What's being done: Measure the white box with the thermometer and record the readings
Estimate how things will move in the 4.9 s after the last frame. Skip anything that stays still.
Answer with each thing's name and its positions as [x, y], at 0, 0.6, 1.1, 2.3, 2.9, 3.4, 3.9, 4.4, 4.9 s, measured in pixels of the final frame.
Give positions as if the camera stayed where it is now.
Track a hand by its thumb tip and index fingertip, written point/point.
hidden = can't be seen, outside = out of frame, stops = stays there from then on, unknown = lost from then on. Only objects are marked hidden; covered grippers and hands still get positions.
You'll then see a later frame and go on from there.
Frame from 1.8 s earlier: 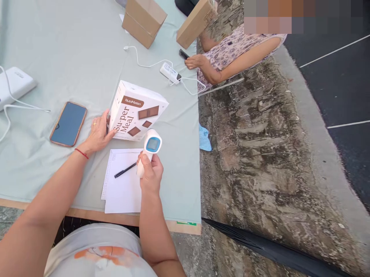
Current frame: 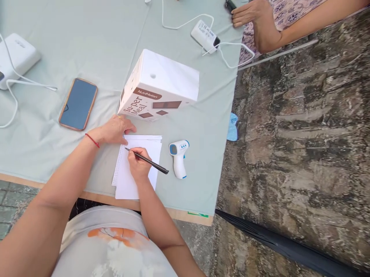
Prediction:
white and blue infrared thermometer: [179, 157] [179, 157] [179, 157] [179, 157] [179, 157] [179, 157] [177, 152] [161, 139] [154, 133]
black pen: [147, 161] [146, 160] [146, 160] [148, 161] [148, 161] [159, 165] [142, 157] stops
left hand: [124, 142]/[132, 136] [125, 142]/[132, 135] [124, 141]/[132, 135] [125, 141]/[132, 135] [125, 142]/[132, 135] [127, 136]/[131, 134] [132, 113]/[122, 86] [131, 110]/[123, 90] [131, 105]/[126, 99]
right hand: [130, 151]/[130, 152] [129, 151]/[129, 153] [130, 151]/[129, 152] [131, 151]/[130, 153] [132, 151]/[132, 153] [152, 151]/[150, 144] [168, 157]/[178, 149] [162, 144]/[153, 145] [150, 136]/[145, 140]

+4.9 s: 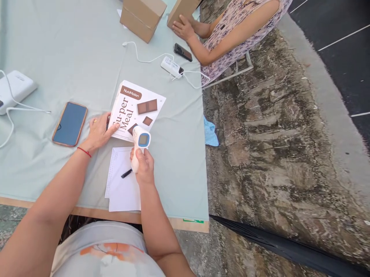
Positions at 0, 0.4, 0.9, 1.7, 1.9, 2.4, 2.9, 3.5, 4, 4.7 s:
white Super Meal box: [135, 112] [135, 112] [139, 112] [147, 112] stops
white and blue infrared thermometer: [139, 145] [139, 146] [151, 153] [166, 159] [167, 164] stops
black pen: [128, 172] [128, 172] [128, 172] [128, 172] [128, 172] [154, 171] [138, 171] stops
right hand: [137, 149]/[134, 152] [137, 149]/[134, 152] [144, 153]/[142, 156] [158, 162]/[165, 159] [147, 162]/[145, 157] [130, 162]/[132, 161] [120, 164]/[121, 165] [121, 165]/[120, 165] [122, 165]/[121, 166] [123, 165]/[123, 166]

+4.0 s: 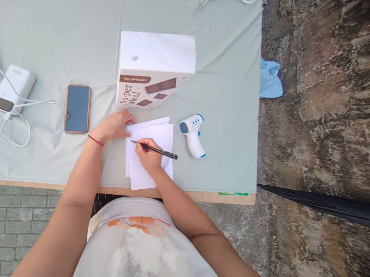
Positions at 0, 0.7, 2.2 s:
white Super Meal box: [155, 69] [155, 69] [146, 73]
white and blue infrared thermometer: [192, 135] [192, 135] [175, 127]
left hand: [127, 134]/[133, 125] [127, 134]/[132, 125] [126, 96]/[122, 88]
right hand: [137, 144]/[137, 145] [139, 144]/[139, 145] [173, 131]/[166, 134]

